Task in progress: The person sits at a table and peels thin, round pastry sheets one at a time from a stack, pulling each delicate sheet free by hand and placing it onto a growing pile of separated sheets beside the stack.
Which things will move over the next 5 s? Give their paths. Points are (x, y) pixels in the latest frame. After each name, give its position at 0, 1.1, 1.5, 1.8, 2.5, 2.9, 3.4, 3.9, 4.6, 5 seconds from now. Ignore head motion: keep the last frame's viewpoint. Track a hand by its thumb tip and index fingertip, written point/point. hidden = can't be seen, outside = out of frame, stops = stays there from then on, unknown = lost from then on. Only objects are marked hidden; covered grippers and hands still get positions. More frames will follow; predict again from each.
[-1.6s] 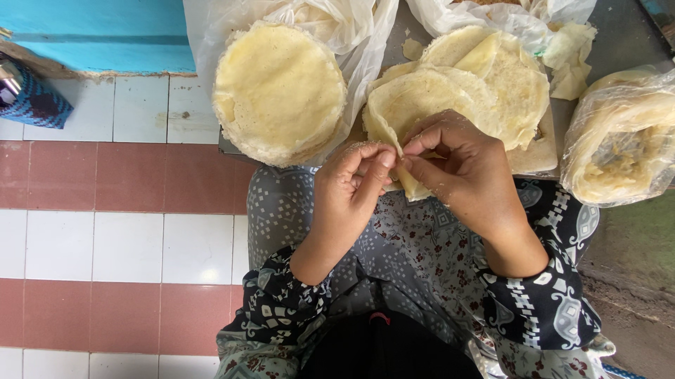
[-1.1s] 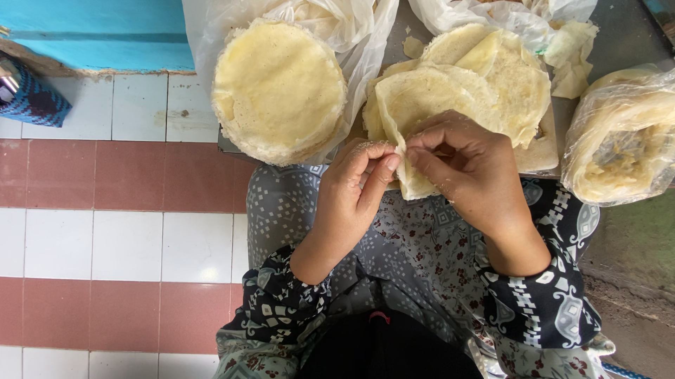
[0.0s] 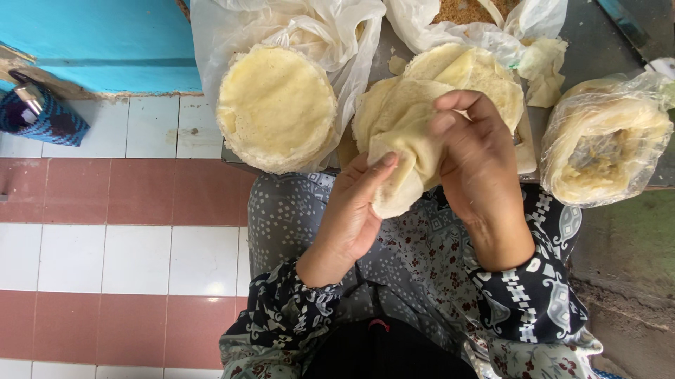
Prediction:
thin round pastry sheet: (406, 160) (216, 135) (245, 29) (254, 98) (265, 112) (265, 112) (265, 112) (265, 112) hidden hidden
thin round pastry sheet: hidden (399, 128) (399, 128) (399, 128) (399, 128) (427, 127) (383, 144) (276, 62) (276, 100) (276, 107)
left hand: (384, 160)/(395, 154) (283, 106)/(275, 88) (260, 72)/(256, 61) (274, 144)/(278, 131) (327, 175)/(319, 116) (400, 173)/(394, 109) (377, 132)/(383, 125) (244, 31)/(244, 40) (286, 143)/(294, 131) (289, 164)/(285, 144)
right hand: (438, 128)/(442, 108) (322, 88)/(315, 67) (350, 53)/(344, 47) (349, 117)/(335, 110) (441, 127)/(441, 119) (465, 119)/(462, 111) (383, 120)/(380, 93) (343, 23)/(341, 11) (351, 122)/(337, 115) (387, 116)/(378, 106)

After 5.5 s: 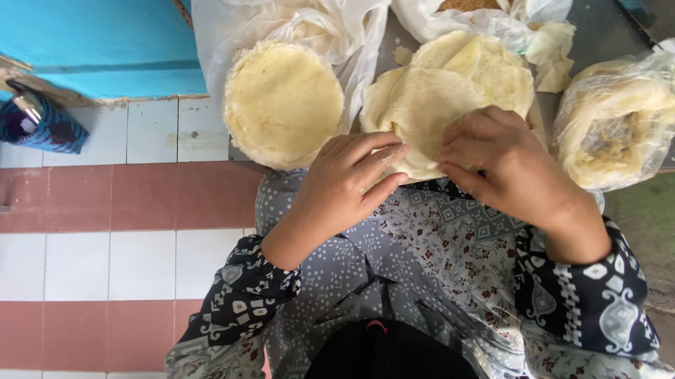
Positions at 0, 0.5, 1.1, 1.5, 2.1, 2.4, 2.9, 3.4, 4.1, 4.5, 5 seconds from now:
thin layered pastry sheet: (432, 124) (437, 124) (368, 181) (372, 189) (378, 191) (381, 182) (369, 186) (355, 197) (457, 102) (449, 117) (428, 132)
left hand: (401, 178)/(400, 149) (385, 102)/(383, 100) (385, 182)/(388, 159) (363, 168)/(373, 157) (356, 178)/(363, 168) (349, 175)/(354, 164) (367, 186)/(360, 170) (357, 184)/(355, 167) (390, 87)/(386, 64) (392, 152)/(397, 154) (402, 151)/(397, 137)
right hand: (445, 170)/(443, 155) (460, 62)/(452, 62) (387, 148)/(370, 127) (410, 130)/(413, 124) (395, 166)/(387, 157) (406, 148)/(400, 143) (383, 179)/(381, 165) (396, 178)/(376, 130) (502, 94)/(510, 75) (443, 141)/(445, 127) (421, 160)/(415, 152)

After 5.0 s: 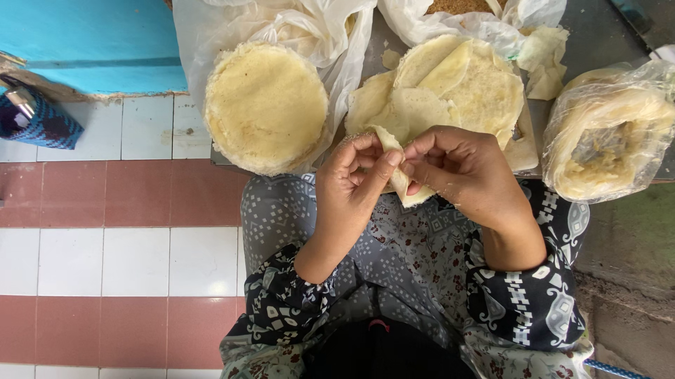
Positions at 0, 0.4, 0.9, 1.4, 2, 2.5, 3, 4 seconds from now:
thin layered pastry sheet: (409, 142) (405, 145) (399, 157) (399, 169) (400, 164) (404, 156) (391, 156) (372, 163)
left hand: (391, 156)/(387, 142) (387, 153)/(382, 147) (371, 153)/(373, 124) (382, 166)/(373, 132) (394, 173)/(386, 151) (383, 171)/(380, 159) (324, 155)/(336, 149) (345, 200)/(340, 198)
right hand: (411, 165)/(405, 157) (404, 178)/(404, 163) (411, 219)/(407, 205) (403, 154)/(401, 148) (415, 156)/(412, 148) (408, 168)/(402, 160) (456, 140)/(451, 142) (396, 174)/(394, 162)

